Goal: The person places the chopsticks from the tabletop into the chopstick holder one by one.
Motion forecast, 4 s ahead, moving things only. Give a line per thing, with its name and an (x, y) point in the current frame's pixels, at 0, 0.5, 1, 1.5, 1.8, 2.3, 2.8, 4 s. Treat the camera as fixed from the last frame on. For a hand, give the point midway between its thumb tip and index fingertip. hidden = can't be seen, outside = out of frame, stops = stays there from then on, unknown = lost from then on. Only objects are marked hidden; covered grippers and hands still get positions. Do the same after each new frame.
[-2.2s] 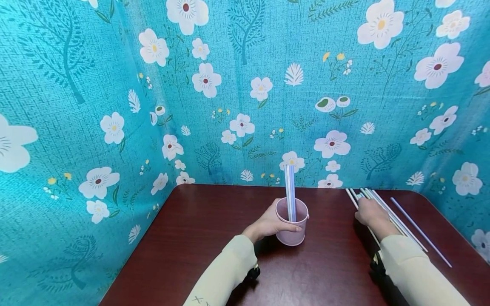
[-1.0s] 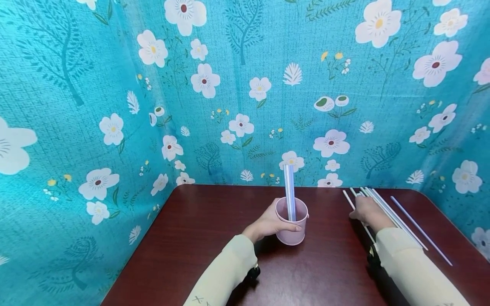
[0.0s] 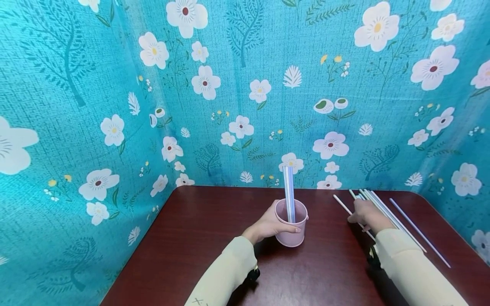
pale pink chopstick: (354, 218) (355, 218) (354, 218) (353, 218) (353, 218) (354, 218) hidden (354, 208)

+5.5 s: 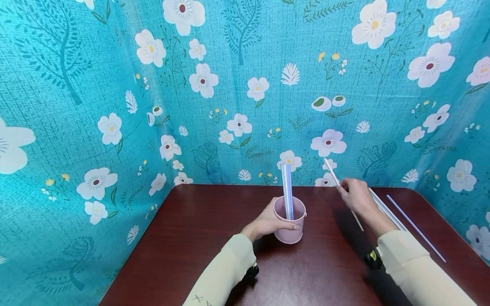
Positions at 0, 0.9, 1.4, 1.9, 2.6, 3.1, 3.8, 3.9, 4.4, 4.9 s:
pale pink chopstick: (344, 195) (330, 180) (321, 171) (316, 166) (306, 171) (304, 179) (297, 190) (297, 191) (294, 193) (291, 193)
right hand: (344, 187) (332, 175) (323, 166) (321, 162) (310, 168) (307, 177) (301, 191) stops

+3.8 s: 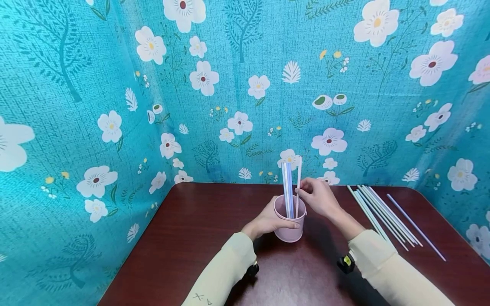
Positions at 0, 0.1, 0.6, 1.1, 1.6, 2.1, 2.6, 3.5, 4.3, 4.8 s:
pale green chopstick: (367, 213) (367, 213) (367, 213) (367, 213) (367, 213) (366, 213) (366, 213) (362, 214) (360, 214) (353, 202)
right hand: (302, 190) (301, 192) (298, 195) (300, 193) (315, 188) (340, 191) (366, 207) (367, 212) (364, 215) (355, 199)

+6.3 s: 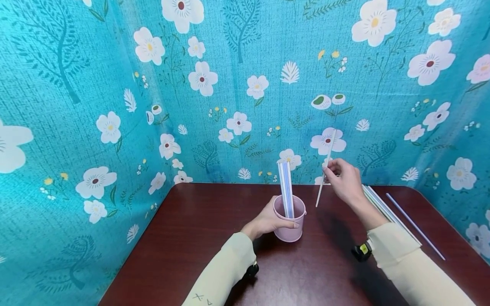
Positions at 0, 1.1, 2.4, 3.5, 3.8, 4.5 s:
pale green chopstick: (326, 168) (317, 163) (303, 183) (296, 192) stops
right hand: (330, 167) (320, 164) (305, 186) (300, 198) (298, 197) (305, 195)

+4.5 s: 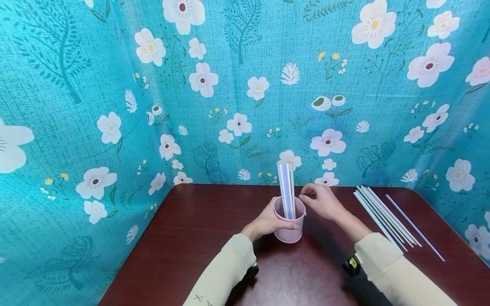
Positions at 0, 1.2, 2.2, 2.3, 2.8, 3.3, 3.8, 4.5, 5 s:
pale green chopstick: (377, 222) (377, 222) (369, 221) (369, 221) (366, 224) (362, 226) (357, 222) (341, 201) (330, 191)
right hand: (305, 196) (357, 202) (371, 214) (369, 214) (363, 217) (361, 222) (355, 217) (341, 190) (333, 181)

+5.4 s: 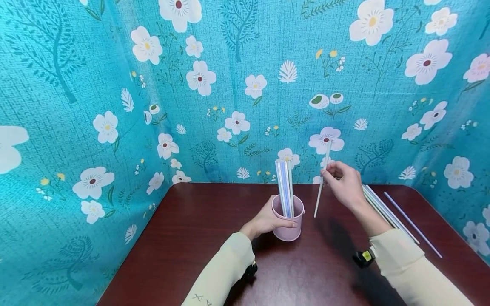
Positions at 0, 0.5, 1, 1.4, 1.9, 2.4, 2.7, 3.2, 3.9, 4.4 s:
pale green chopstick: (322, 178) (322, 170) (320, 167) (308, 179) (306, 183) (303, 187) (302, 187) (298, 189) (287, 191) (287, 191)
right hand: (328, 171) (329, 162) (327, 160) (314, 173) (309, 182) (307, 185) (305, 187) (301, 189) (299, 192) (315, 190)

